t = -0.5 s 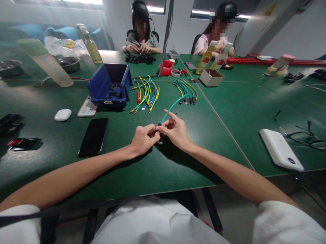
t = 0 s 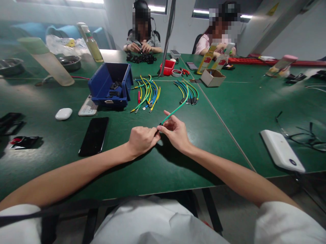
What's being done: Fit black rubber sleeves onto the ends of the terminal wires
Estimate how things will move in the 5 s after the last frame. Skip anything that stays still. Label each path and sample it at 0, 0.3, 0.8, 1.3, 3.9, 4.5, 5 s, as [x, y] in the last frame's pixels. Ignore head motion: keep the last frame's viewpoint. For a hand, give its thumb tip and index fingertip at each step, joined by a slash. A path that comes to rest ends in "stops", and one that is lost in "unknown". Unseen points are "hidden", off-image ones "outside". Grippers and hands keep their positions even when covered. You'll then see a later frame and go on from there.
green-yellow terminal wire: [181, 106] [184, 105] [182, 98] [179, 94] hidden [198, 87] [198, 88]
black rubber sleeve: [159, 127] [159, 128] [161, 125] [161, 125] hidden [197, 102] [197, 102]
right hand: [158, 127]/[162, 111] [159, 125]/[161, 114] [163, 120]/[166, 108] [162, 121]/[165, 107] unknown

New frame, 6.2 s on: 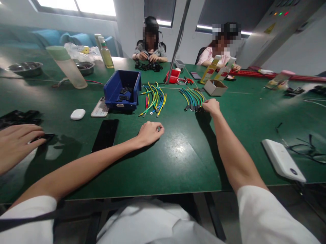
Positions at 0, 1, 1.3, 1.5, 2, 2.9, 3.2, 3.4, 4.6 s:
black rubber sleeve: [158, 129] hidden hidden hidden hidden hidden hidden [126, 95] [154, 116]
left hand: [162, 129]/[163, 131] [129, 99]/[124, 104] [129, 99]/[125, 103] [129, 98]/[126, 100] [128, 97]/[127, 96] [127, 96]/[126, 94] [130, 95]/[127, 93] [133, 96]/[131, 95] [159, 119]/[157, 116]

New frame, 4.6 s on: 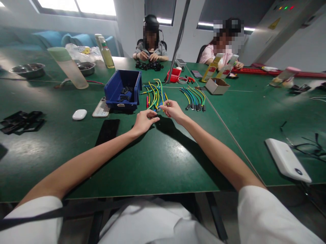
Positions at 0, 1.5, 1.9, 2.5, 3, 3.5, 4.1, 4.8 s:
green-yellow terminal wire: [161, 91] [178, 97] [183, 95] [197, 96] [204, 109] [208, 116] [206, 116] [203, 116]
black rubber sleeve: [155, 116] [159, 122] [158, 122] [155, 116] [157, 119] stops
left hand: [160, 119]/[157, 116] [163, 126]/[161, 123] [163, 125]/[161, 121] [159, 120]/[157, 116] [161, 121]/[160, 118] stops
right hand: [158, 106]/[164, 107] [167, 114]/[170, 118] [167, 114]/[170, 116] [167, 114]/[169, 115] [167, 114]/[169, 115] [167, 117]/[167, 117] stops

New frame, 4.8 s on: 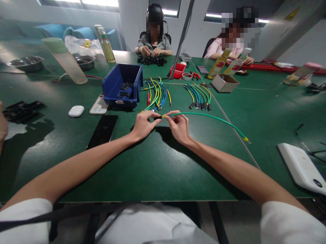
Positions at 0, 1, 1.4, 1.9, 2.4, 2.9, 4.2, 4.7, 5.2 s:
green-yellow terminal wire: [210, 116] [211, 115] [210, 111] [208, 104] [205, 100] [202, 102] [200, 109] [199, 111] [198, 108]

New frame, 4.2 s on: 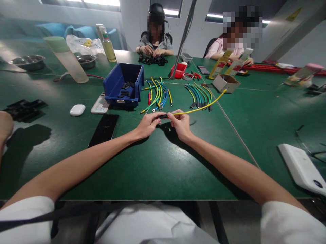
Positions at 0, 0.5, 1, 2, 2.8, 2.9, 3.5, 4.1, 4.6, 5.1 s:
green-yellow terminal wire: [201, 108] [201, 111] [199, 108] [198, 109] [197, 108] [197, 108] [196, 108] [195, 109] [196, 108] [188, 92]
left hand: [159, 120]/[166, 114] [161, 121]/[167, 115] [161, 120]/[165, 116] [163, 121]/[165, 116] [163, 121]/[165, 115] [163, 121]/[165, 116] [163, 122]/[166, 116] [161, 122]/[165, 117] [162, 122]/[165, 119] [167, 124]/[167, 124]

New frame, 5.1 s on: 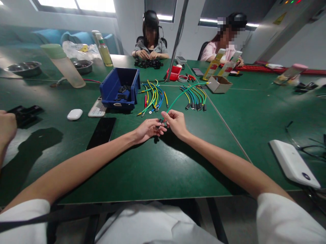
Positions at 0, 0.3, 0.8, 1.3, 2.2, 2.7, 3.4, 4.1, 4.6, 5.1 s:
green-yellow terminal wire: [181, 94] [181, 94] [176, 83] [175, 74] [205, 85] [205, 89] [205, 94] [203, 94] [202, 94] [200, 94]
black rubber sleeve: [162, 123] [162, 122] [161, 122] [173, 115] [206, 107] [206, 108] [206, 108] [205, 107] stops
right hand: [162, 112]/[167, 121] [162, 112]/[165, 119] [159, 118]/[159, 121] [172, 111]/[171, 108] [204, 106]/[209, 103] unknown

